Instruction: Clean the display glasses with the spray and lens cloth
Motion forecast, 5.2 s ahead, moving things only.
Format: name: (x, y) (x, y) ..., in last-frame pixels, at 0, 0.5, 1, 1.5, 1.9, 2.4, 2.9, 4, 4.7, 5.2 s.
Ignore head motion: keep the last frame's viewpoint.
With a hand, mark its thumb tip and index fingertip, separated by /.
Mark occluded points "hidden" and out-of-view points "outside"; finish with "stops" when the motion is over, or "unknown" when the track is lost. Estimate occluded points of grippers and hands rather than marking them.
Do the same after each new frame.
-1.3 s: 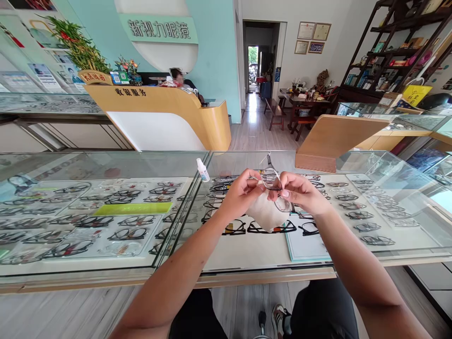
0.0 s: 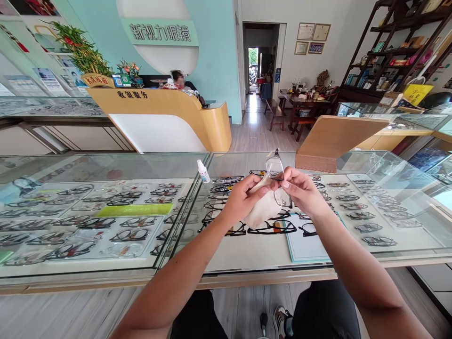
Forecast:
thin grey-framed glasses: (278, 179) (300, 165) (310, 161) (287, 174) (278, 178) (286, 173) (280, 175) (280, 174) (277, 174) (276, 175)
cream lens cloth: (264, 206) (275, 186) (284, 182) (267, 197) (266, 205) (264, 193) (262, 184) (271, 204) stops
left hand: (271, 188)/(262, 191) (267, 184)/(257, 191) (266, 188)/(262, 194) (276, 198)/(268, 194) (273, 191)/(264, 199) (266, 182)/(258, 192) (267, 187)/(262, 193) (277, 195)/(272, 189) (276, 191)/(266, 183) (277, 193)/(270, 180)
right hand: (282, 183)/(285, 187) (306, 167)/(306, 172) (317, 160)/(316, 167) (291, 175)/(292, 181) (281, 179)/(283, 184) (289, 171)/(290, 177) (280, 176)/(281, 179) (283, 172)/(284, 177) (281, 176)/(281, 180) (281, 176)/(280, 181)

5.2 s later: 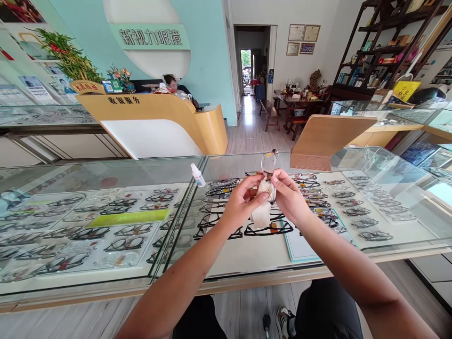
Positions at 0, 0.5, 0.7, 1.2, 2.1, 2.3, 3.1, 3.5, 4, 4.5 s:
thin grey-framed glasses: (268, 176) (263, 178) (265, 178) (265, 177) (266, 178) (266, 178) (266, 180) (268, 178) (260, 187) (258, 189)
cream lens cloth: (262, 205) (262, 202) (263, 202) (264, 199) (265, 199) (261, 198) (261, 201) (264, 199) (245, 186) (246, 187)
left hand: (270, 194)/(264, 181) (271, 200)/(270, 200) (268, 198)/(270, 190) (275, 200)/(270, 196) (273, 201)/(273, 195) (269, 193)/(268, 193) (267, 193)/(269, 191) (257, 185)/(263, 196) (232, 166)/(248, 168) (239, 171)/(256, 173)
right hand: (273, 177)/(273, 181) (269, 181)/(268, 184) (269, 180)/(269, 184) (269, 182)/(270, 185) (270, 180)/(271, 185) (267, 183)/(269, 188) (267, 183)/(266, 188) (273, 177)/(273, 184) (261, 189)/(265, 196) (260, 189)/(263, 195)

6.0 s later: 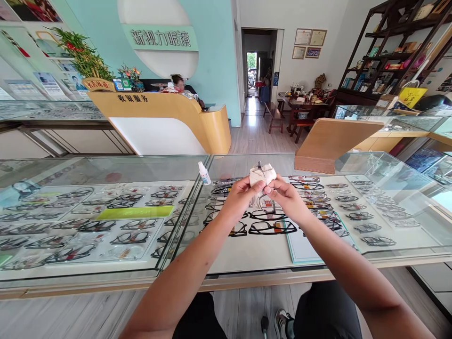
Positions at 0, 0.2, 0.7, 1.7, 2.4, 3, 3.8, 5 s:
thin grey-framed glasses: (264, 187) (258, 186) (260, 187) (261, 191) (261, 192) (261, 191) (270, 182) (273, 135)
cream lens cloth: (261, 179) (261, 177) (261, 185) (258, 190) (257, 192) (258, 192) (254, 185) (213, 132)
left hand: (264, 182)/(266, 179) (261, 179)/(265, 176) (267, 186)/(262, 190) (257, 177)/(254, 191) (259, 178)/(255, 191) (264, 181)/(259, 187) (256, 176)/(259, 172) (250, 153)/(226, 83)
right hand: (265, 188)/(263, 196) (262, 191)/(258, 194) (266, 194)/(260, 204) (265, 195)/(259, 205) (263, 196)/(258, 205) (263, 194)/(258, 204) (275, 181)/(268, 191) (283, 129)/(281, 158)

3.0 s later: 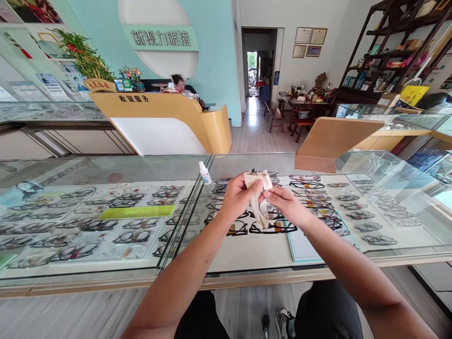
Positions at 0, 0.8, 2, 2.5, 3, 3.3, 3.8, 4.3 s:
thin grey-framed glasses: (261, 190) (270, 181) (272, 134) (268, 132) (246, 98) (251, 97) (253, 97) (258, 97)
cream lens cloth: (258, 191) (254, 184) (212, 131) (216, 131) (201, 125) (209, 128) (218, 129) (223, 134)
left hand: (264, 181)/(259, 186) (256, 175)/(259, 171) (249, 152)/(225, 81) (263, 149)/(225, 96) (240, 115)/(190, 81) (240, 116)/(201, 82) (242, 113)/(210, 79) (246, 118)/(210, 80)
right hand: (263, 193)/(259, 203) (275, 180)/(269, 190) (282, 128)/(281, 157) (284, 135)/(276, 127) (285, 125)/(302, 77) (287, 122)/(304, 70) (285, 124)/(303, 74) (289, 124)/(312, 68)

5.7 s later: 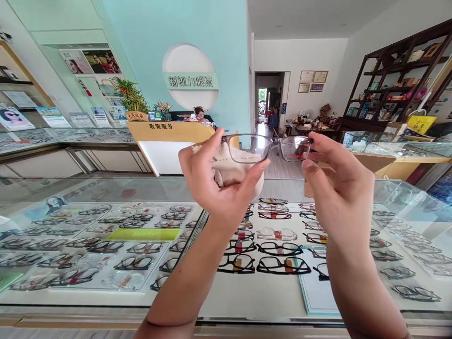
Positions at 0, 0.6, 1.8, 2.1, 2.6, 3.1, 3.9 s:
thin grey-framed glasses: (270, 147) (271, 142) (267, 144) (272, 145) (278, 150) (279, 153) (276, 156)
cream lens cloth: (234, 169) (238, 168) (235, 168) (240, 168) (247, 169) (250, 177) (251, 208)
left hand: (268, 161)/(222, 131) (262, 157)/(227, 126) (261, 157)/(217, 128) (264, 159)/(224, 128) (273, 166)/(236, 129) (276, 172)/(233, 132) (270, 156)/(276, 167)
right hand: (309, 169)/(309, 135) (316, 166)/(319, 130) (307, 166)/(308, 131) (318, 154)/(315, 136) (334, 148)/(317, 143) (331, 144)/(316, 147) (281, 173)/(279, 170)

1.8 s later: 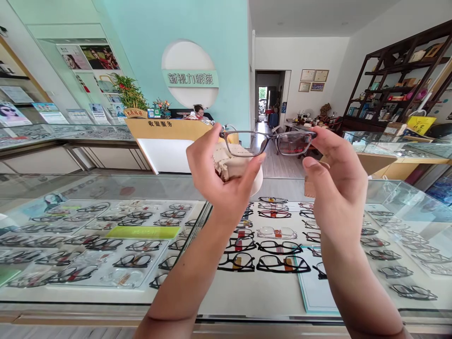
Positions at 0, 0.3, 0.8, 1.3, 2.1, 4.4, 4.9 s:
thin grey-framed glasses: (269, 142) (275, 144) (281, 148) (282, 152) (278, 154) (270, 222) (270, 222)
cream lens cloth: (237, 166) (241, 166) (249, 167) (252, 176) (251, 207) hidden hidden
left hand: (263, 156)/(218, 125) (266, 158)/(226, 126) (274, 164)/(238, 126) (279, 171)/(235, 129) (271, 154)/(277, 166) unknown
right hand: (310, 165)/(312, 130) (321, 153)/(318, 134) (338, 147)/(320, 142) (334, 143)/(320, 145) (283, 172)/(281, 168) (278, 223)/(277, 220) (282, 219)/(278, 220)

